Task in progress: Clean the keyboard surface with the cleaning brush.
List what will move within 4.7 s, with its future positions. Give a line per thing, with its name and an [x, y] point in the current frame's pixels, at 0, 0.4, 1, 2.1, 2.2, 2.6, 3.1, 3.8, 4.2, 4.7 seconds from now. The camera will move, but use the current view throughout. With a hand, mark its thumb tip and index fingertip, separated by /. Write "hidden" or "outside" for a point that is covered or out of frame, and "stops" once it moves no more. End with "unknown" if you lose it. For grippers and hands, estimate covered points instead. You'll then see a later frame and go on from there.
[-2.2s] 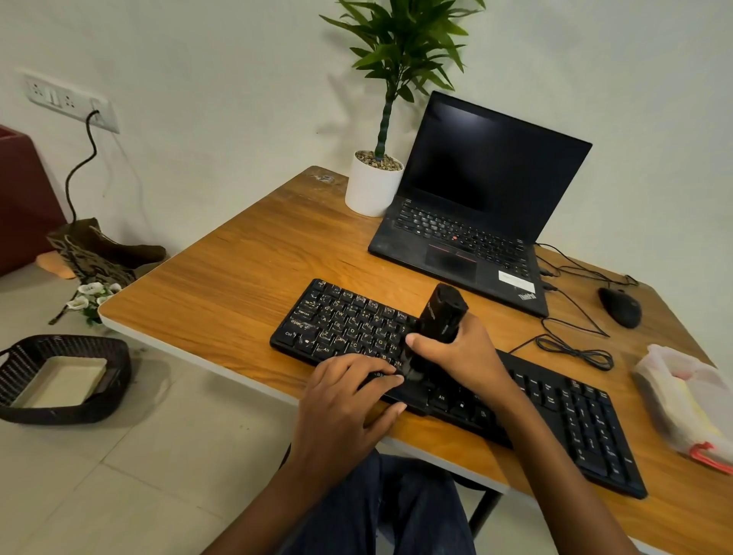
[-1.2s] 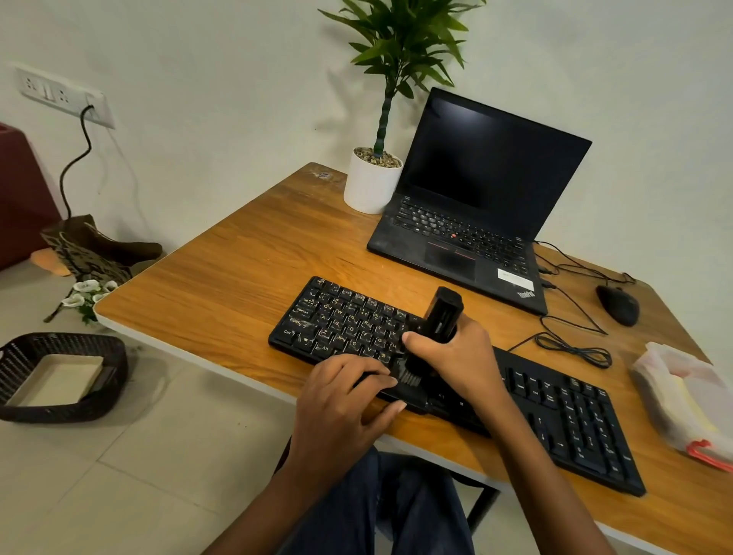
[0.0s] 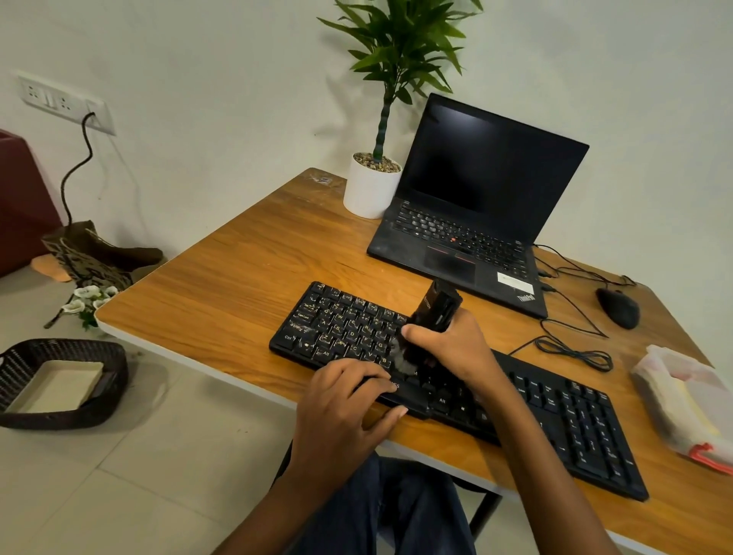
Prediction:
black cleaning brush: [426, 323] [422, 319] [433, 327] [432, 296] [431, 296] [432, 290] [424, 292] [425, 287] [413, 290] [403, 281]
right hand: [399, 324]/[410, 322] [394, 323]/[407, 318] [404, 330]/[417, 325] [410, 292]/[422, 288] [407, 295]/[418, 292] [410, 286]/[424, 282] [403, 291]/[413, 295] [407, 288]/[410, 288] [393, 289]/[397, 290] [385, 287]/[391, 289]

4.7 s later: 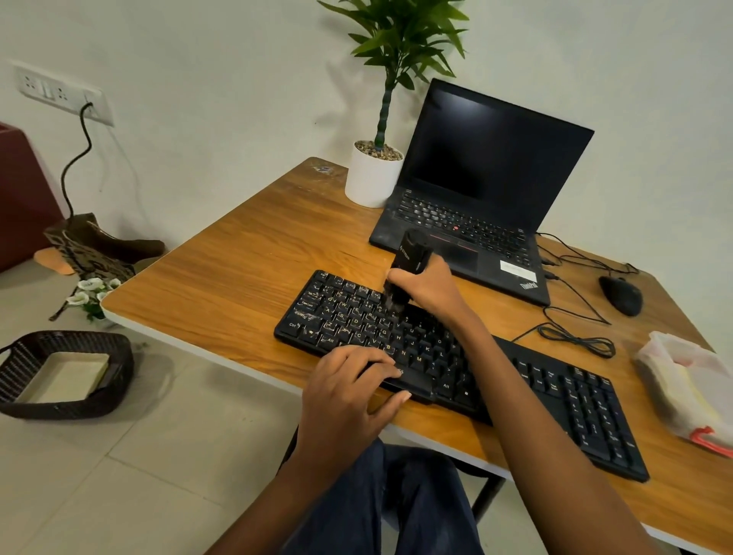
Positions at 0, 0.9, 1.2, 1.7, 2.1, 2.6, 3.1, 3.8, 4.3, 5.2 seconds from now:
black cleaning brush: [407, 269] [405, 269] [399, 266] [388, 261] [408, 261] [401, 263] [379, 259] [335, 247] [337, 246] [374, 261]
left hand: [407, 385]/[396, 369] [407, 385]/[396, 370] [409, 385]/[397, 370] [408, 386]/[396, 372] [377, 350]/[380, 341] [320, 269]/[322, 266] [314, 267]/[319, 259] stops
right hand: [388, 275]/[394, 277] [385, 267]/[392, 270] [376, 271]/[384, 268] [367, 270]/[375, 267] [386, 259]/[398, 255] [386, 267]/[395, 253] [365, 268]/[374, 252] [323, 259]/[328, 236] [325, 257]/[328, 234] [361, 271]/[366, 252]

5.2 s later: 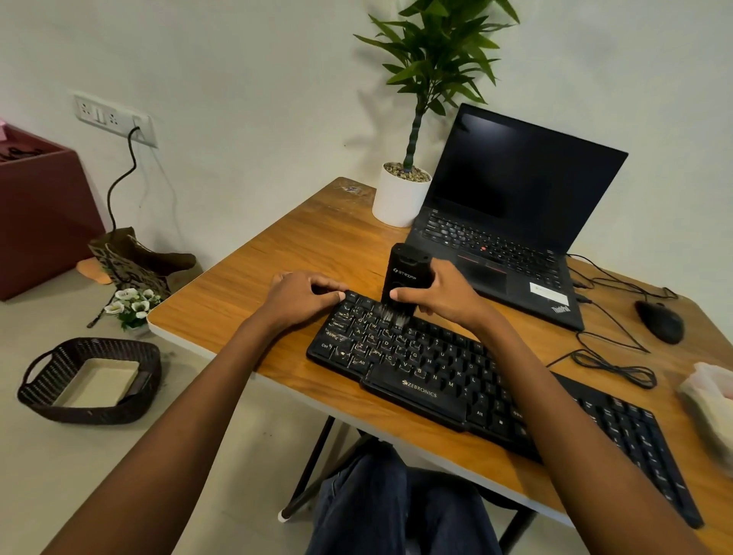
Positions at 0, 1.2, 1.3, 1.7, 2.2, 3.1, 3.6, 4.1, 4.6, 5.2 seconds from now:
black cleaning brush: [405, 283] [449, 299] [455, 303] [429, 301] [418, 295] [396, 282] [378, 278] [411, 294] [373, 280] [365, 280]
right hand: [392, 292]/[398, 273] [431, 304]/[439, 288] [437, 307]/[445, 291] [414, 310]/[424, 293] [403, 308]/[406, 287] [380, 295]/[385, 276] [361, 289]/[366, 268] [397, 308]/[402, 286] [358, 295]/[366, 271] [353, 296]/[358, 272]

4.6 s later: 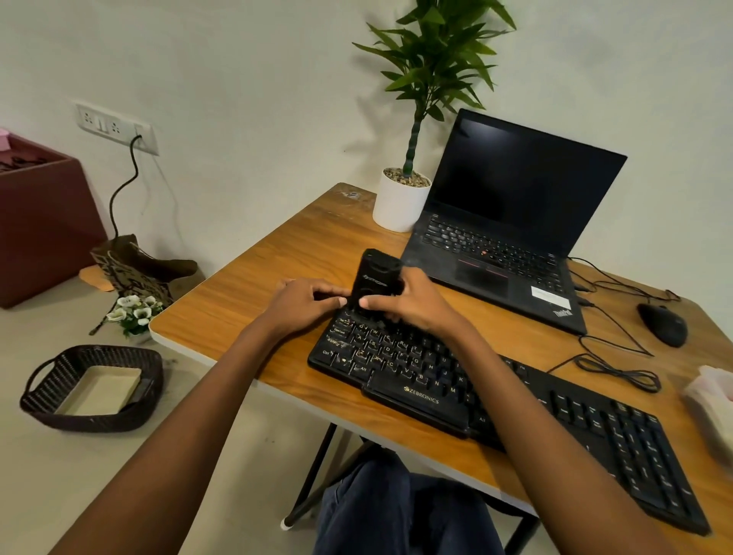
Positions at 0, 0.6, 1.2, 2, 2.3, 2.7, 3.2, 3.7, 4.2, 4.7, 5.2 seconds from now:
black cleaning brush: [374, 286] [367, 286] [363, 288] [364, 275] [357, 281] [381, 281] [485, 327] [388, 295] [440, 317] [433, 314] [428, 313]
right hand: [360, 301]/[367, 277] [355, 302]/[359, 278] [354, 296]/[357, 273] [350, 290]/[356, 269] [349, 295]/[353, 272] [366, 294]/[375, 282] [472, 337]/[473, 320] [374, 312]/[378, 288] [426, 329]/[434, 315] [418, 326]/[424, 311] [412, 324]/[420, 307]

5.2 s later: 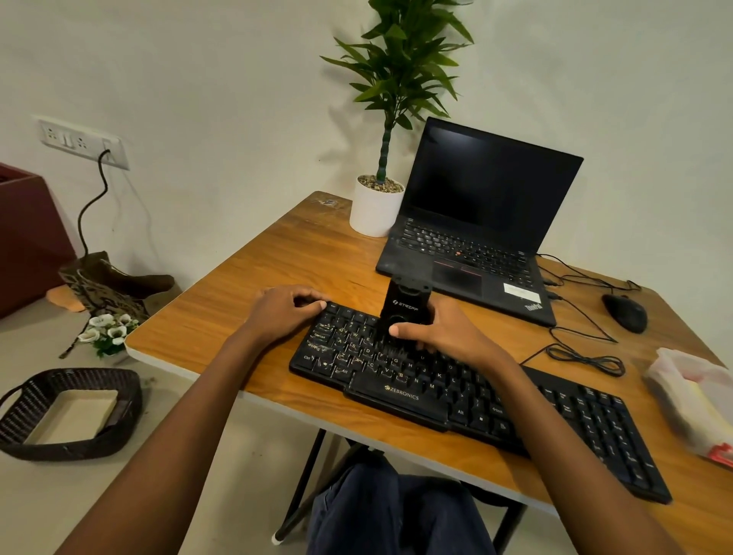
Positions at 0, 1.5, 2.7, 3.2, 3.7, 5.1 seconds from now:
black cleaning brush: [404, 314] [387, 312] [380, 302] [374, 304] [365, 300] [386, 296]
right hand: [389, 324]/[396, 308] [374, 328]/[376, 309] [366, 318]/[371, 300] [361, 318]/[365, 299] [352, 315]/[356, 292] [368, 301]/[375, 304]

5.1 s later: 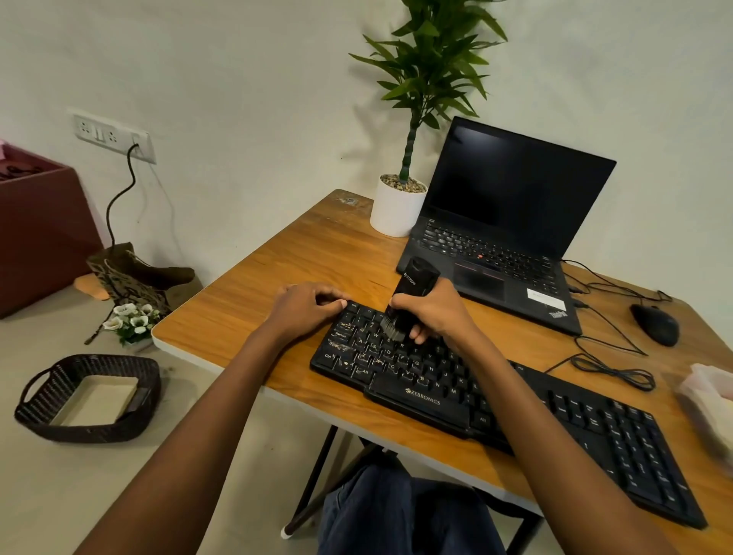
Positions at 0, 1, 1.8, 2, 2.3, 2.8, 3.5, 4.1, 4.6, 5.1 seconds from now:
black cleaning brush: [409, 298] [377, 294] [352, 298] [384, 301] [354, 300] [354, 291] [356, 293] [477, 336] [488, 327] [464, 343]
left hand: [347, 299]/[354, 295] [347, 299]/[353, 296] [342, 299]/[346, 303] [347, 300]/[354, 298] [337, 300]/[339, 312] [343, 301]/[347, 311] [345, 300]/[350, 302] [349, 298]/[353, 295] [408, 405]/[417, 385] [412, 436]/[424, 397]
right hand: [390, 302]/[397, 305] [359, 304]/[367, 292] [341, 317]/[337, 297] [365, 319]/[359, 303] [341, 319]/[332, 300] [343, 309]/[343, 284] [344, 309]/[347, 285] [469, 361]/[453, 339] [458, 325]/[464, 304] [438, 359]/[450, 335]

